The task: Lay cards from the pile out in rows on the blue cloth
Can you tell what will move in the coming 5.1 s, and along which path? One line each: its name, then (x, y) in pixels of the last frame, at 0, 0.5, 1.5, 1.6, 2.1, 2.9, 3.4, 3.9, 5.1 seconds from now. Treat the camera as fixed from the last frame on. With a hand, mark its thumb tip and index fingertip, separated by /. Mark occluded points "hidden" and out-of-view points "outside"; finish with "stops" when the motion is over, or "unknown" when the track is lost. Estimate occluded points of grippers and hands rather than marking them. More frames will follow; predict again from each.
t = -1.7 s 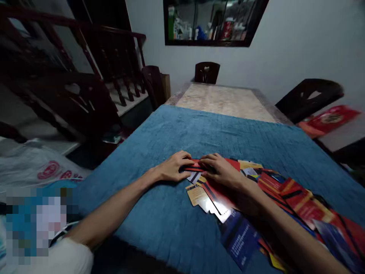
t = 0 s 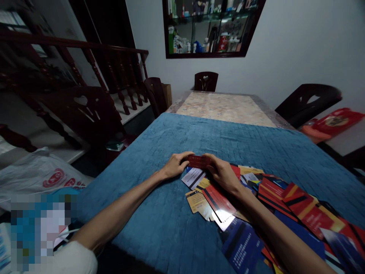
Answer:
red card with pale lettering: (197, 162) (196, 161) (194, 136) (195, 136) (195, 140) stops
left hand: (188, 162)/(196, 155) (186, 160)/(194, 153) (192, 142)/(194, 130) (191, 142)/(193, 131) (191, 144)/(194, 137) (191, 141)/(193, 140) (189, 143)/(191, 139) (191, 154)/(194, 148) (194, 176)/(194, 171)
right hand: (208, 166)/(200, 158) (207, 168)/(200, 154) (199, 141)/(198, 134) (199, 141)/(198, 134) (199, 145)/(199, 139) (197, 144)/(198, 140) (199, 143)/(199, 137) (204, 150)/(200, 144) (199, 179)/(194, 172)

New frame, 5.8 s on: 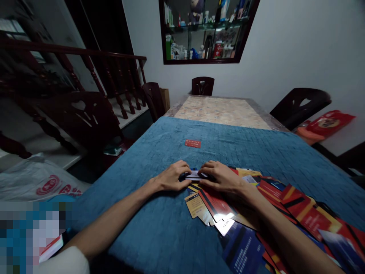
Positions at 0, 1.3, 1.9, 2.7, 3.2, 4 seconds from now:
pale lavender card: (194, 176) (195, 163) (195, 163) (195, 143) (194, 137) (194, 137)
left hand: (190, 181)/(193, 178) (185, 167)/(192, 158) (186, 162)/(192, 156) (187, 147)/(194, 137) (188, 139)/(192, 133) (187, 138)/(193, 135)
right hand: (200, 181)/(197, 177) (206, 169)/(197, 159) (205, 169)/(198, 156) (200, 149)/(198, 139) (201, 141)/(197, 136) (200, 139)/(197, 137)

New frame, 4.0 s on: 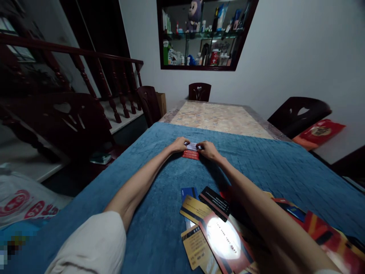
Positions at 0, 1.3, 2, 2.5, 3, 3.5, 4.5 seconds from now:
black card with white text: (215, 202) (215, 202) (215, 202) (212, 196) (214, 202) (214, 202) (211, 188)
left hand: (185, 148)/(191, 145) (186, 147)/(191, 144) (198, 178)/(205, 171) (205, 202)/(215, 189) (204, 208)/(218, 199) (210, 203)/(216, 199) (199, 186)/(209, 184)
right hand: (199, 149)/(195, 147) (204, 149)/(200, 145) (217, 171)/(212, 166) (218, 206)/(215, 191) (218, 217)/(215, 201) (224, 211)/(218, 206) (228, 193)/(216, 189)

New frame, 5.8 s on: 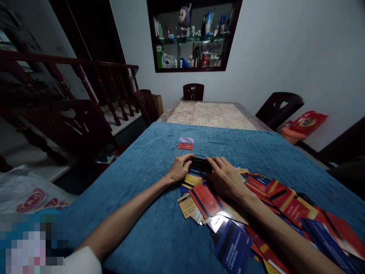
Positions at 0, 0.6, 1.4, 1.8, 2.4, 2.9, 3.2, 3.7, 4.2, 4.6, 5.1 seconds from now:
black card with white text: (201, 164) (202, 162) (194, 143) (189, 133) stops
left hand: (190, 162)/(196, 157) (194, 168)/(201, 154) (187, 149)/(192, 139) (184, 137)/(188, 132) (182, 136)/(187, 133) (181, 136)/(187, 134) (181, 136)/(187, 134) (181, 134)/(185, 133) (183, 149)/(187, 146) (190, 180)/(197, 169) (194, 203)/(209, 192)
right hand: (210, 172)/(204, 159) (212, 169)/(207, 158) (202, 149)/(196, 140) (196, 138)/(193, 132) (194, 136)/(191, 133) (193, 137)/(190, 134) (194, 137)/(191, 135) (197, 136)/(193, 133) (201, 145)/(196, 143) (207, 166)/(201, 162) (211, 181)/(204, 179)

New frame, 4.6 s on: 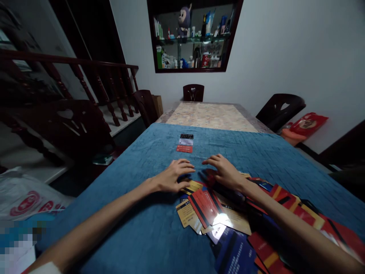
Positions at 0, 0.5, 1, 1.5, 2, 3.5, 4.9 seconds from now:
red card with black stripe: (207, 205) (207, 205) (200, 198) (201, 193) (200, 186) (200, 179) (206, 163)
left hand: (189, 185)/(197, 174) (193, 210)/(209, 199) (197, 208)/(203, 193) (197, 201)/(200, 193) (190, 182)/(197, 180) (188, 180)/(198, 170) (198, 170)/(204, 157)
right hand: (207, 170)/(201, 166) (211, 187)/(204, 184) (204, 198)/(201, 192) (205, 208)/(205, 200) (211, 188)/(201, 188) (212, 183)/(203, 171) (217, 170)/(210, 159)

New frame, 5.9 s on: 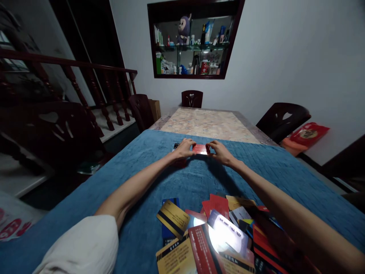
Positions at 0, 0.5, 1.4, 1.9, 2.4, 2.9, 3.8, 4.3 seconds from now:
left hand: (195, 154)/(196, 146) (194, 152)/(195, 148) (193, 151)/(195, 150) (192, 151)/(195, 150) (193, 150)/(198, 145) (190, 169)/(196, 161) (166, 221)/(179, 210) (163, 228)/(177, 214)
right hand: (209, 154)/(204, 147) (206, 153)/(204, 148) (205, 152)/(203, 149) (206, 152)/(203, 149) (208, 151)/(207, 146) (208, 163)/(204, 159) (173, 237)/(180, 222) (175, 235)/(181, 222)

